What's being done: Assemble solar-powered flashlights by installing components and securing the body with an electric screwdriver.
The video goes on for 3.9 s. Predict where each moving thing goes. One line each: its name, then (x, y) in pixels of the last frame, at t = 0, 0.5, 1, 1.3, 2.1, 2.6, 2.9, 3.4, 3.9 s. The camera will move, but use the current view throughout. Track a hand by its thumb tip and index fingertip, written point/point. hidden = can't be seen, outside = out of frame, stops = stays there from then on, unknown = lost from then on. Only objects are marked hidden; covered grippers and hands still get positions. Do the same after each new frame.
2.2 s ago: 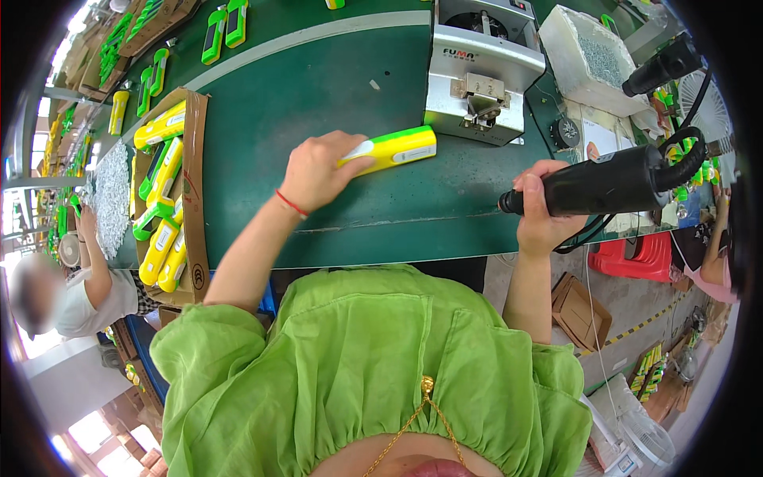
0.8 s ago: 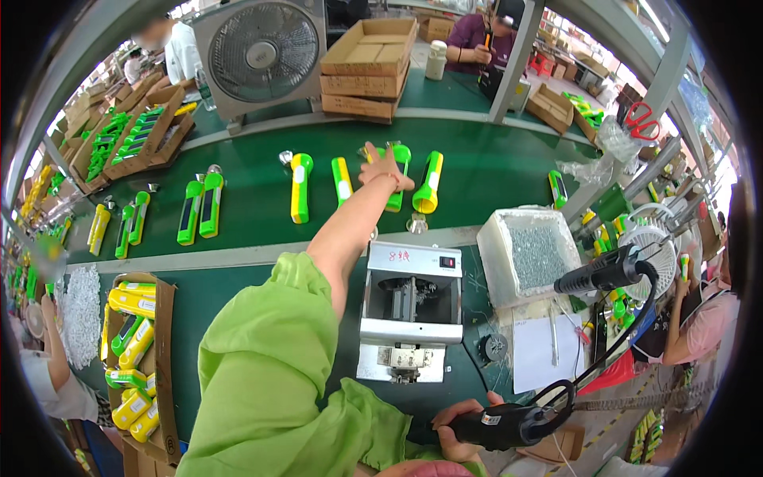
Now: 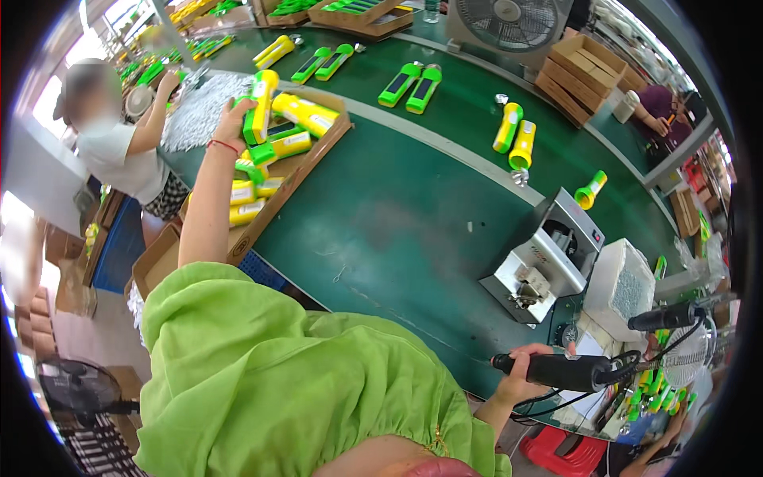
black electric screwdriver: (558, 371) (553, 373) (547, 394) (555, 382) (612, 315) (591, 296) (585, 295) (576, 296) (570, 306)
green and yellow solar flashlight: (509, 126) (509, 126) (499, 126) (437, 205) (449, 288) stops
left hand: (260, 101)/(245, 96) (327, 98)/(309, 64) (491, 139)/(500, 139) (432, 230)/(468, 213) (461, 324)/(477, 310) (456, 323)/(472, 298) unknown
right hand: (522, 351)/(572, 341) (516, 349)/(568, 344) (523, 361)/(549, 353) (522, 352)/(560, 345) (572, 281)/(621, 279) (559, 273)/(596, 256) (541, 277)/(585, 263) (523, 278)/(567, 276) (518, 282)/(567, 281)

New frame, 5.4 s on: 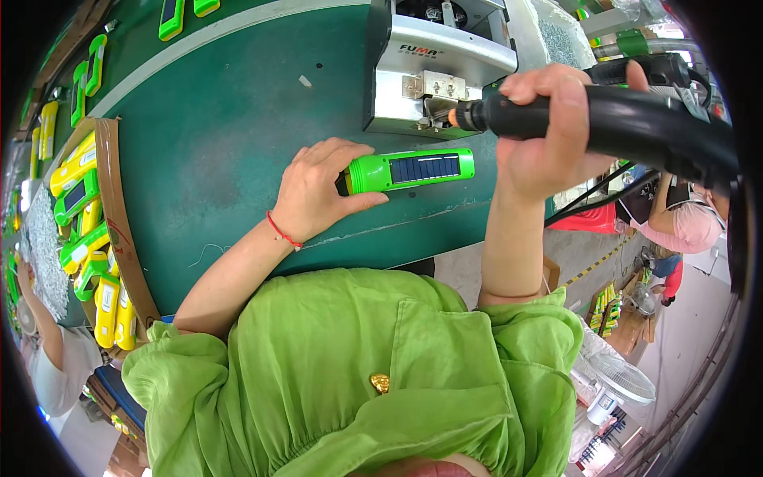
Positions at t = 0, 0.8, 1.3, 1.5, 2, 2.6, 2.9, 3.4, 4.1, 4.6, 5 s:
black electric screwdriver: (596, 122) (599, 146) (585, 187) (583, 178) (539, 117) (530, 105) (518, 114) (513, 108) (554, 177) (551, 181) (545, 183)
green and yellow solar flashlight: (409, 169) (408, 168) (408, 168) (408, 168) (402, 169) (403, 170) (403, 170) (392, 174) (414, 169) stops
left hand: (376, 199)/(369, 154) (402, 176)/(402, 132) (402, 183)/(402, 172) (396, 188)/(396, 170) (380, 190)/(368, 154) (381, 193)/(367, 157) (379, 195)/(371, 159) (371, 194)/(367, 158) (536, 57)/(547, 52) (530, 53)/(526, 46) (554, 20)/(545, 16)
right hand: (562, 86)/(634, 66) (586, 123)/(643, 77) (573, 171)/(644, 96) (542, 166)/(620, 85) (435, 107)/(520, 49) (392, 113)/(433, 95) (397, 113)/(462, 68) (409, 133)/(486, 80) (527, 191)/(572, 165) (527, 196)/(573, 156) (520, 196)/(571, 156)

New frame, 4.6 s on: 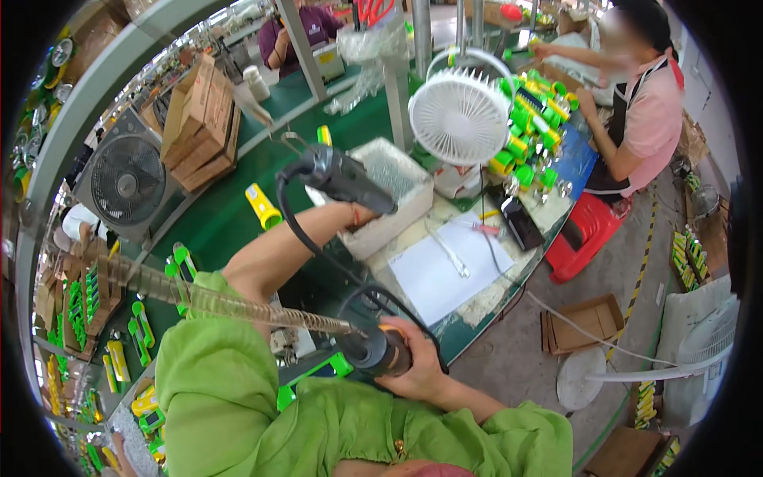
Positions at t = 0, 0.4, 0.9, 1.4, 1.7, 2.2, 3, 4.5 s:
black electric screwdriver: (379, 351) (369, 358) (400, 315) (391, 327) (364, 347) (367, 345) (346, 357) (279, 387)
left hand: (386, 203)/(384, 197) (362, 169)/(359, 170) (248, 245)/(247, 262) (249, 281)/(254, 274) (259, 282)/(260, 278) (270, 276)/(272, 268) (309, 408)/(292, 382) (308, 402)/(292, 378)
right hand: (370, 371)/(386, 317) (361, 376)/(375, 324) (370, 356)/(386, 306) (350, 361)/(368, 322) (328, 374)/(341, 336) (334, 366)/(352, 309) (315, 369)/(330, 307) (258, 389)/(260, 345)

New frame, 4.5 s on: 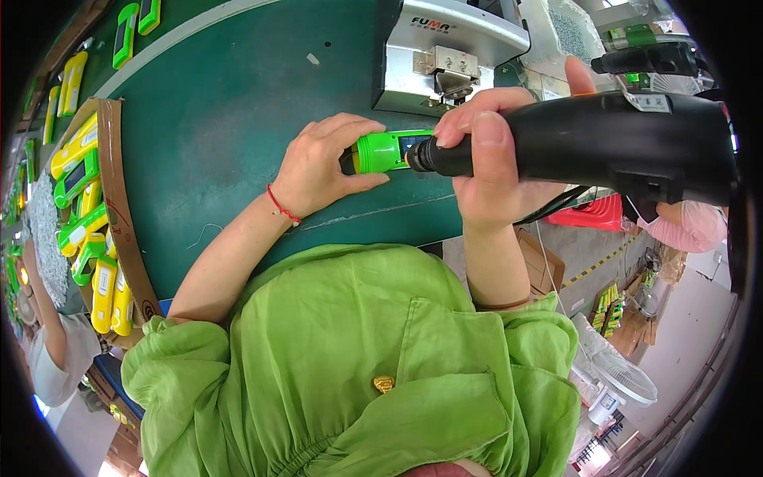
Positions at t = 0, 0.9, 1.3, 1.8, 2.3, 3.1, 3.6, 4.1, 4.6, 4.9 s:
black electric screwdriver: (584, 145) (555, 193) (557, 221) (625, 121) (576, 21) (573, 156) (565, 145) (614, 179) (569, 151) (556, 162)
green and yellow solar flashlight: (411, 150) (411, 156) (419, 153) (379, 138) (373, 136) (377, 139) (372, 138) (336, 145) (282, 123) (269, 42)
left hand: (376, 176)/(379, 130) (380, 185)/(382, 137) (381, 180)/(389, 133) (345, 172)/(352, 113) (389, 162)/(393, 117) (389, 160)/(394, 119) (385, 162)/(394, 116) (344, 164)/(342, 121) (297, 134)/(286, 95) (290, 43)/(270, 17)
right hand: (463, 115)/(551, 62) (435, 164)/(535, 101) (437, 181)/(536, 127) (576, 79)/(649, 64) (507, 9)/outside (492, 118)/(554, 100) (476, 112)/(551, 86) (559, 148)/(620, 118) (494, 137)/(552, 105) (492, 144)/(550, 113)

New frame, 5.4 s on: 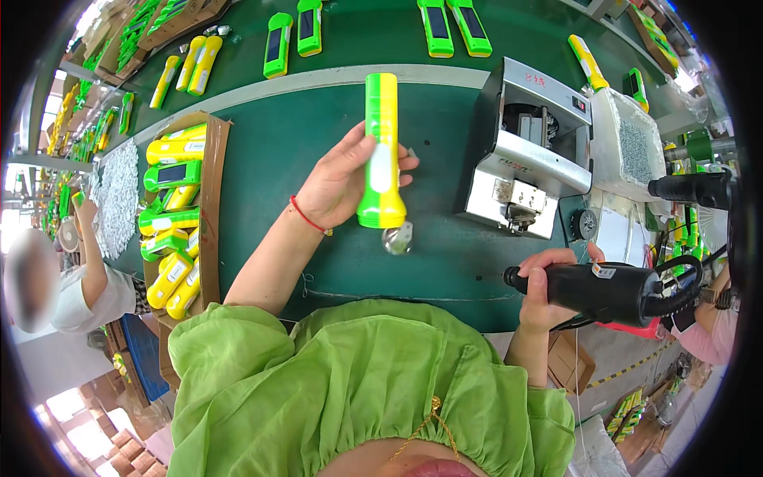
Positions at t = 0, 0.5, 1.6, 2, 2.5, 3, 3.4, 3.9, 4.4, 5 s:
black electric screwdriver: (587, 290) (582, 300) (602, 295) (596, 284) (596, 295) (592, 298) (595, 288) (592, 305) (654, 261) (613, 200)
green and yellow solar flashlight: (381, 150) (377, 130) (433, 28) (433, 28) (433, 28) (433, 28) (433, 28) (433, 28) (433, 28) hidden
pair of green solar flashlights: (453, 26) (453, 26) (270, 44) (168, 185) (149, 191) hidden hidden hidden hidden hidden
pair of green solar flashlights: (293, 36) (293, 36) (293, 36) (293, 36) (293, 36) (290, 21) (144, 224) (165, 193) stops
green and yellow solar flashlight: hidden hidden hidden hidden hidden hidden hidden (168, 225) (416, 243) (426, 242)
left hand: (365, 129)/(395, 127) (385, 114)/(393, 112) (305, 65)/(272, 53) (178, 170)/(144, 181) (300, 35)/(339, 21) (289, 47)/(325, 21) (169, 233)/(161, 185) (178, 234)/(162, 209) (444, 275)/(457, 236) (467, 270)/(469, 240)
right hand: (534, 268)/(595, 241) (529, 278)/(590, 253) (555, 278)/(611, 246) (549, 271)/(601, 238) (546, 271)/(605, 245) (547, 273)/(606, 249) (550, 272)/(606, 238) (549, 289)/(608, 255) (607, 236)/(670, 192) (580, 177)/(599, 148)

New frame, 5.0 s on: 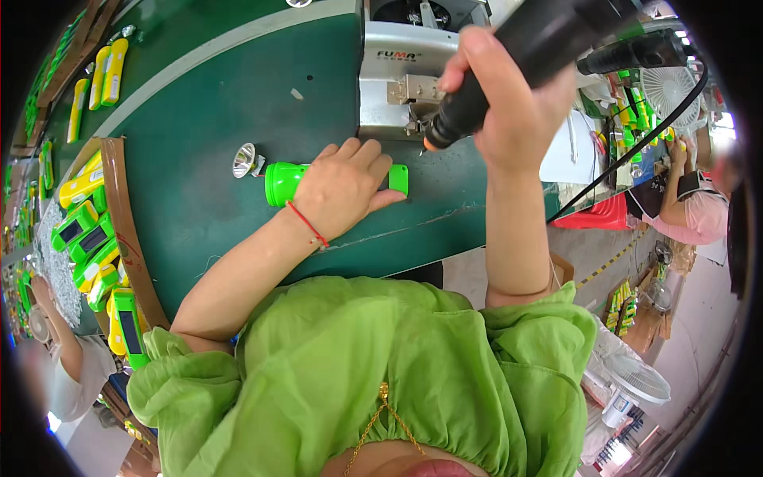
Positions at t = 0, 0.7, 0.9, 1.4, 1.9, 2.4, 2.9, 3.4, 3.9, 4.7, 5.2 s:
black electric screwdriver: (531, 54) (527, 95) (516, 92) (515, 102) (575, 147) (581, 84) (536, 93) (515, 79) (509, 81) (581, 106) (555, 143)
green and yellow solar flashlight: (337, 182) (338, 182) (338, 181) (338, 182) (353, 191) (384, 185) (403, 179) (403, 178) (404, 178) (403, 167) (404, 164)
left hand: (393, 199)/(385, 165) (397, 196)/(385, 164) (399, 201)/(384, 167) (397, 207)/(385, 164) (406, 215)/(401, 174) (346, 211)/(333, 162) (378, 207)/(365, 162) (378, 208)/(363, 163) (377, 209)/(368, 162) (362, 201)/(363, 153) (368, 193)/(373, 151)
right hand: (475, 35)/(492, 5) (425, 106)/(483, 64) (418, 110)/(476, 69) (405, 120)/(462, 76) (513, 125)/(581, 79) (480, 58)/(530, 19) (449, 91)/(519, 32) (403, 102)/(485, 44) (388, 106)/(442, 70) (512, 71)/(598, 38) (492, 114)/(570, 58)

